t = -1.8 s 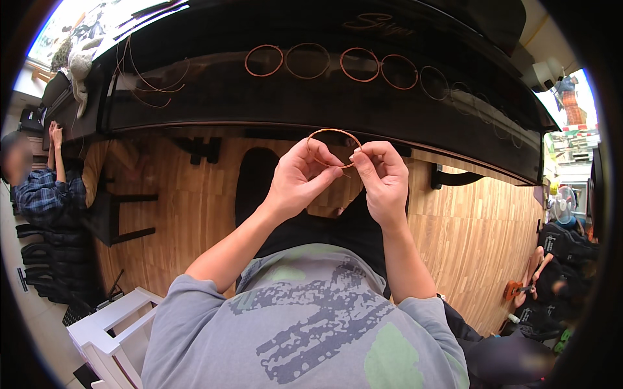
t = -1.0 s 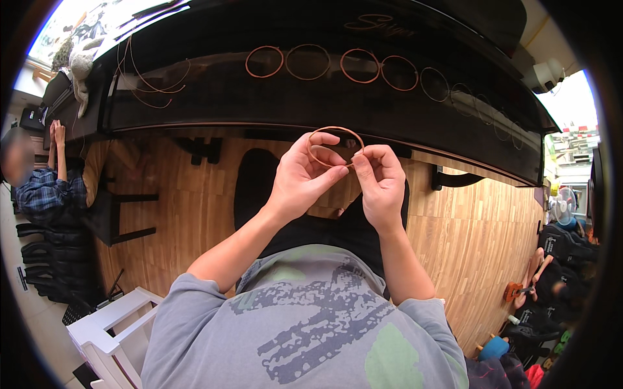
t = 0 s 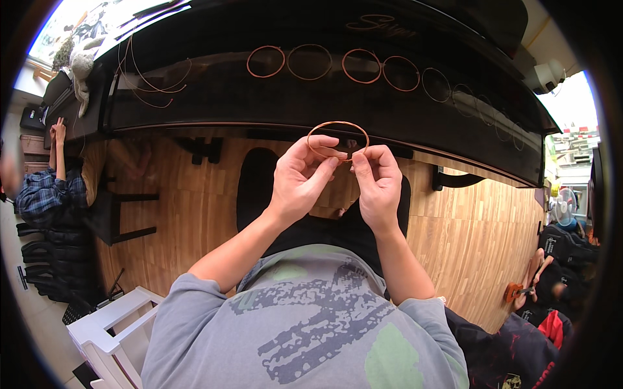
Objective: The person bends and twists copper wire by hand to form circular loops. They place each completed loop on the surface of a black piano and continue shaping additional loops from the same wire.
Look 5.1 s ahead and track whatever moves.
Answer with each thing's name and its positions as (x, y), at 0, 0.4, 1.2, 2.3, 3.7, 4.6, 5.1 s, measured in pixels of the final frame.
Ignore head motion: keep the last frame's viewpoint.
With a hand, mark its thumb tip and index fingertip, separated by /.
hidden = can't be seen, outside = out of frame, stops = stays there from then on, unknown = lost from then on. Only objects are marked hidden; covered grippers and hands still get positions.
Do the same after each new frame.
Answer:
coiled copper wire loop: (338, 141) (327, 138) (336, 131) (330, 135) (327, 156) (337, 172) (338, 177)
left hand: (333, 160)/(334, 141) (329, 165)/(318, 120) (318, 151)/(326, 139) (309, 153)/(309, 150) (331, 156)/(338, 154) (330, 149)/(335, 152) (330, 161)/(338, 148)
right hand: (356, 156)/(357, 159) (353, 152)/(351, 162) (351, 154)/(348, 155) (339, 165)/(339, 173) (342, 165)/(338, 161) (354, 160)/(353, 151) (355, 158)/(351, 154)

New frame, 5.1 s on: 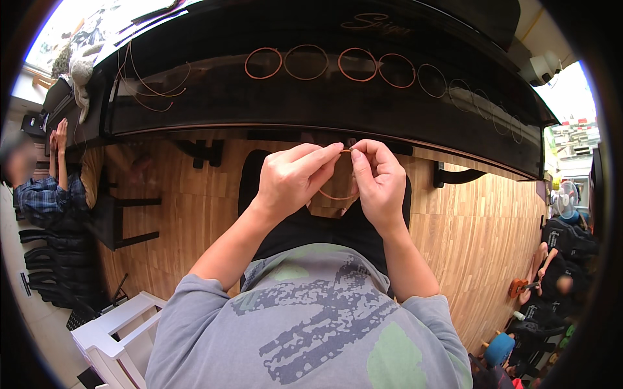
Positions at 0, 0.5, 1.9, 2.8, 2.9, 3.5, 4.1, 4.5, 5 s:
coiled copper wire loop: (339, 174) (340, 178) (227, 76) (235, 65) stops
long copper wire: (135, 69) (135, 69) (135, 69) (135, 69) (135, 69) (135, 69) (135, 69) (143, 73) (147, 59)
left hand: (331, 158)/(338, 145) (327, 163)/(337, 152) (239, 79)/(238, 64) (237, 79)/(234, 62) (238, 79)/(234, 63) (166, 349)/(156, 362) (133, 288)/(146, 289) (161, 95)/(156, 89) (158, 77)/(164, 74)
right hand: (355, 155)/(351, 151) (355, 156)/(352, 152) (347, 155)/(344, 142) (304, 97)/(308, 84) (304, 97)/(308, 85) (308, 99)/(315, 93) (307, 100)/(315, 93) (305, 101)/(313, 94) (302, 104)/(311, 96)

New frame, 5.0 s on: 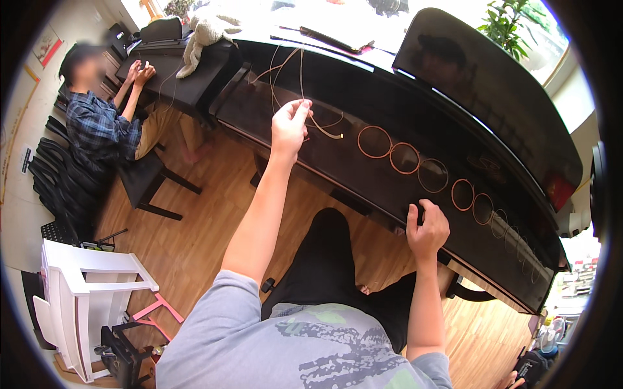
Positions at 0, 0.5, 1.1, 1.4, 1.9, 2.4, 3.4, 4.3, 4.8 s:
long copper wire: (302, 78) (324, 85) (317, 75) (332, 80) (340, 103) (368, 155) (415, 199) (297, 212) (295, 252)
left hand: (307, 103)/(310, 104) (329, 140)/(334, 141) (320, 126)/(319, 128) (331, 64)/(320, 42) (343, 46)/(332, 31) (343, 47)/(332, 32) (340, 40)/(338, 25) (348, 107)/(350, 92) (329, 154)/(347, 135)
right hand: (414, 205)/(423, 202) (413, 205)/(422, 203) (326, 118)/(321, 121) (338, 110)/(329, 117) (354, 180)/(346, 189) (382, 317)/(382, 319) (491, 386)/(480, 378) (410, 294)/(409, 289) (420, 277)/(421, 271)

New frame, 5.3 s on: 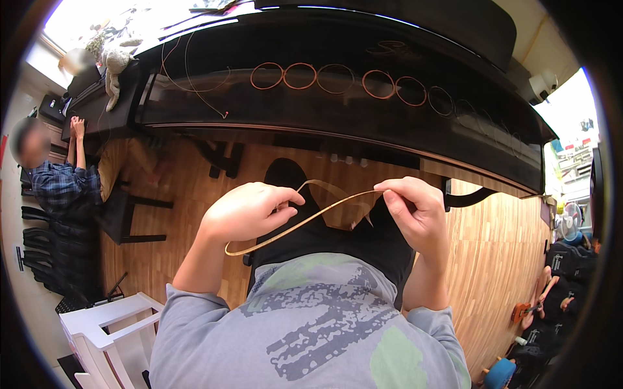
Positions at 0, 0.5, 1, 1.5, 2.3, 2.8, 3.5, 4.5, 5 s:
long copper wire: (255, 247) (308, 189) (296, 103) (347, 157) (325, 179) (325, 182) (346, 196) (349, 204) (375, 175)
left hand: (294, 216)/(299, 206) (296, 196)/(327, 224) (300, 173)/(317, 167) (342, 196)/(342, 167) (340, 186)/(345, 205) (346, 193)/(339, 220) (361, 216)/(345, 237) (364, 230)/(343, 245) (352, 201)/(350, 212)
right hand: (388, 194)/(382, 188) (411, 205)/(399, 208) (395, 198)/(387, 194) (354, 205)/(354, 200) (345, 217)/(358, 217) (372, 207)/(401, 193) (387, 182)/(383, 168) (348, 198)/(360, 195) (415, 168)/(401, 173)

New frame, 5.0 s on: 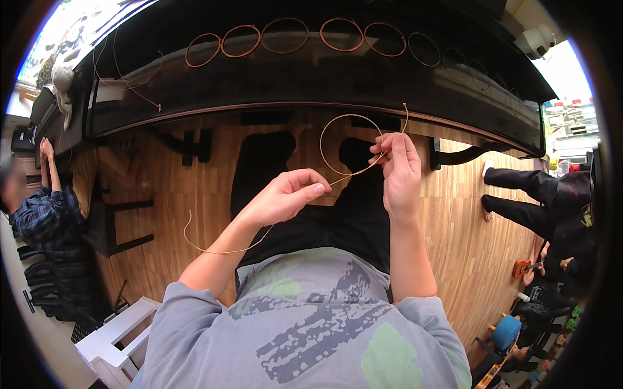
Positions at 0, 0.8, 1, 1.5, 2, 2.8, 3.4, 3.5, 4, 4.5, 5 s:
long copper wire: (350, 149) (326, 180) (319, 176) (317, 187) (317, 191) (303, 174) (313, 157) (331, 152) (318, 173) (324, 174) (321, 146)
left hand: (325, 185)/(326, 195) (298, 138)/(357, 141) (294, 143)/(345, 138) (302, 156)/(334, 164) (301, 150)/(331, 173) (281, 133)/(316, 127) (309, 185)/(276, 129) (299, 172)/(266, 125) (286, 145)/(292, 128) (310, 151)/(313, 149) (302, 120)/(309, 123)
right hand: (401, 135)/(383, 143) (356, 150)/(353, 150) (364, 142)/(359, 145) (374, 129)/(366, 136) (357, 132)/(348, 134) (344, 150)/(339, 151) (344, 140)/(330, 150) (357, 134)/(341, 143) (335, 151)/(329, 145) (340, 154)/(335, 151) (348, 146)/(329, 144)

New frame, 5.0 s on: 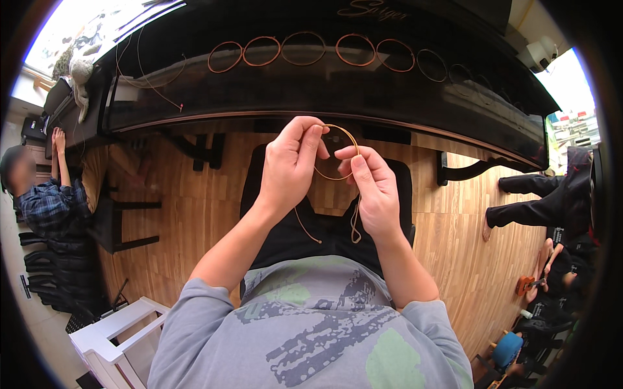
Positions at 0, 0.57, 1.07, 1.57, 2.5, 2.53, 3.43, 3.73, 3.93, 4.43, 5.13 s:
long copper wire: (334, 153) (351, 155) (350, 156) (345, 155) (295, 143) (295, 144) (314, 159) (320, 157) (324, 160) (325, 162) (328, 166)
left hand: (318, 128)/(323, 131) (329, 141)/(337, 132) (337, 143)/(347, 134) (353, 162)/(339, 118) (283, 121)/(287, 110) (283, 121)/(287, 109) (303, 140)/(326, 132) (309, 138)/(331, 126) (310, 138)/(339, 132) (315, 140)/(341, 125) (310, 129)/(349, 138)
right hand: (359, 153)/(342, 150) (376, 148)/(358, 149) (378, 145)/(360, 149) (354, 158)/(347, 152) (309, 218)/(311, 195) (305, 223)/(308, 199) (364, 140)/(349, 143) (352, 143)/(346, 134) (346, 145)/(342, 128) (343, 142)/(347, 125) (340, 154)/(337, 144)

